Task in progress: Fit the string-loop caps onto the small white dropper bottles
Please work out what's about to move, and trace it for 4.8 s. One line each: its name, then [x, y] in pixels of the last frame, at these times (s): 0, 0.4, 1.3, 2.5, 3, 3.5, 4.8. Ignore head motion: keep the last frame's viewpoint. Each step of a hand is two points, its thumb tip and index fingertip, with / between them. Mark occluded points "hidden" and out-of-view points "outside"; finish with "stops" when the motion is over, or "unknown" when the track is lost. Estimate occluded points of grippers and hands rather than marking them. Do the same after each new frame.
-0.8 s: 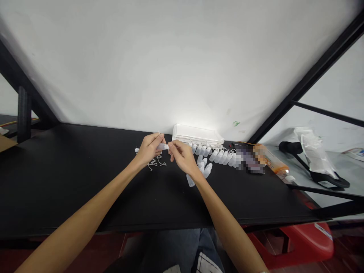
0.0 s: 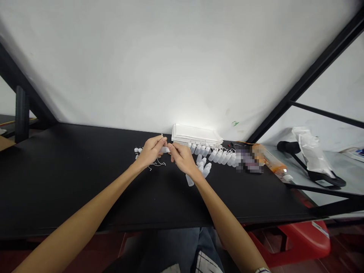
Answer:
small white dropper bottle: [164, 150] [166, 151] [169, 158] [168, 142] [169, 143] [169, 147] [166, 145]
white string-loop cap: [169, 149] [170, 151] [173, 151] [175, 141] [175, 142] [174, 144] [173, 143]
left hand: [169, 138]/[166, 147] [168, 138]/[166, 148] [174, 149]/[169, 158] [173, 145]/[172, 141] [173, 146]/[173, 143] [172, 148]/[171, 148] [172, 146]/[171, 146]
right hand: [169, 144]/[171, 156] [169, 144]/[174, 159] [175, 142]/[173, 141] [182, 139]/[180, 135] [181, 140]/[179, 135] [179, 144]/[176, 140] [180, 142]/[176, 138]

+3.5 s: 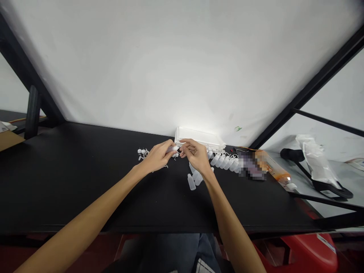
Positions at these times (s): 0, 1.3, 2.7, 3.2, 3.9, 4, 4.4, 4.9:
small white dropper bottle: [172, 149] [169, 147] [223, 159] [219, 160] hidden hidden hidden hidden
white string-loop cap: [178, 146] [176, 146] [226, 152] hidden hidden hidden hidden hidden
left hand: [175, 151]/[174, 151] [176, 149]/[174, 148] [179, 152]/[178, 153] [179, 154]/[175, 158] [178, 153]/[174, 158] [177, 152]/[173, 157] [176, 151]/[172, 157] [174, 149]/[170, 155]
right hand: [183, 147]/[179, 143] [184, 145]/[180, 141] [227, 145]/[224, 145] [217, 151]/[215, 152] [216, 149]/[212, 146] [213, 152]/[209, 152] [209, 158]/[205, 162] [207, 159]/[203, 164]

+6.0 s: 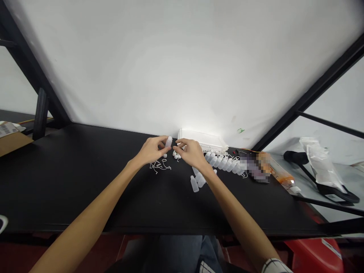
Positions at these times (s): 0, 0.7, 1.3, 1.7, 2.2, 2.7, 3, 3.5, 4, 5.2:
small white dropper bottle: [168, 143] [164, 141] [170, 150] [169, 152] [170, 154] [171, 145] [172, 146] [173, 149] stops
left hand: [172, 148]/[172, 144] [167, 145]/[169, 145] [173, 152]/[171, 155] [172, 154]/[167, 157] [174, 156]/[174, 155] [176, 148]/[175, 146] [176, 145]/[174, 147] [178, 145]/[174, 152] [175, 142]/[166, 155] [177, 143]/[167, 153]
right hand: [173, 148]/[173, 145] [174, 152]/[170, 150] [177, 147]/[177, 148] [177, 148]/[173, 149] [173, 157]/[172, 154] [179, 148]/[177, 150] [178, 150]/[175, 150] [178, 154]/[174, 152] [178, 155]/[176, 159] [176, 151]/[175, 158]

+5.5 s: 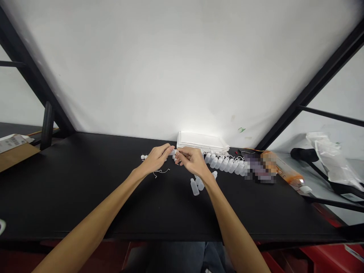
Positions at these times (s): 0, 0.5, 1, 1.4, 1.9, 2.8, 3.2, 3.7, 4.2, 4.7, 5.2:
small white dropper bottle: [172, 152] [171, 149] [171, 148] [170, 149] [160, 139] [165, 150] [168, 155] [170, 158] stops
white dropper tip with string: [176, 152] [176, 148] [176, 147] [176, 147] [164, 135] [169, 147] hidden hidden hidden hidden hidden
white string-loop cap: hidden hidden hidden hidden hidden [173, 161] [179, 149] [174, 156] stops
left hand: [174, 147]/[167, 157] [177, 147]/[175, 153] [176, 150]/[179, 146] [177, 150]/[177, 145] [166, 139]/[166, 133] [169, 149]/[168, 146] [173, 145]/[169, 151] [175, 148]/[171, 154] stops
right hand: [177, 153]/[174, 159] [178, 152]/[172, 152] [177, 149]/[173, 147] [176, 149]/[175, 144] [184, 143]/[183, 137] [176, 161]/[173, 163] [182, 148]/[182, 150] [175, 155]/[174, 154] [174, 150]/[178, 164] [175, 153]/[178, 165] [172, 155]/[177, 165]

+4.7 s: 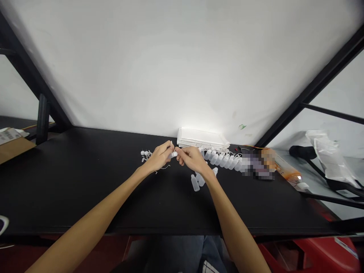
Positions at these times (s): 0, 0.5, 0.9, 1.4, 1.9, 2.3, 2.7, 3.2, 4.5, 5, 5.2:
small white dropper bottle: [172, 155] [173, 155] [171, 156] [170, 156] [170, 155] [171, 156] hidden hidden [174, 163] [171, 149] [171, 148]
white string-loop cap: [175, 154] [175, 155] [174, 154] [172, 154] hidden hidden hidden hidden [177, 157] [177, 145] [177, 145]
left hand: [176, 146]/[172, 152] [176, 147]/[172, 152] [176, 147]/[171, 153] [174, 148]/[171, 152] [173, 145]/[169, 152] [174, 145]/[169, 153] [173, 145]/[168, 152] [174, 145]/[169, 153] [177, 153]/[174, 159] [178, 147]/[176, 153] [178, 147]/[174, 153]
right hand: [175, 149]/[179, 161] [173, 151]/[178, 161] [172, 153]/[174, 159] [172, 152]/[174, 158] [172, 153]/[175, 161] [171, 153]/[177, 161] [171, 154]/[174, 160] [171, 153]/[176, 162] [179, 151]/[177, 152] [183, 143]/[183, 145] [183, 142]/[182, 144]

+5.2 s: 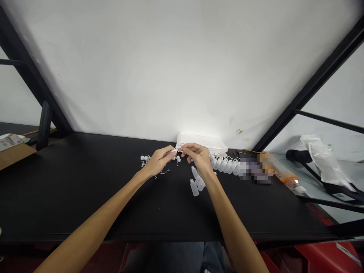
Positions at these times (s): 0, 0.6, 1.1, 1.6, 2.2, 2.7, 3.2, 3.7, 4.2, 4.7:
small white dropper bottle: [171, 153] [171, 153] [172, 153] [172, 153] [172, 154] [171, 153] [199, 156] [208, 159] [209, 161] hidden
white string-loop cap: [176, 150] [177, 151] [176, 151] [176, 151] [176, 152] [175, 151] [201, 147] [212, 152] [212, 155] hidden
left hand: [177, 151]/[173, 158] [177, 152]/[172, 159] [178, 153]/[174, 160] [178, 153]/[175, 160] [179, 154]/[175, 158] [177, 153]/[177, 154] [176, 155]/[176, 157] [176, 158]/[174, 162] [170, 155]/[170, 158] [162, 157]/[162, 160]
right hand: [183, 147]/[182, 149] [182, 149]/[182, 150] [181, 149]/[180, 150] [180, 149]/[180, 150] [181, 150]/[179, 153] [182, 150]/[179, 153] [206, 144]/[203, 145] [215, 151]/[212, 153] [214, 152]/[211, 154] [191, 157]/[189, 160]

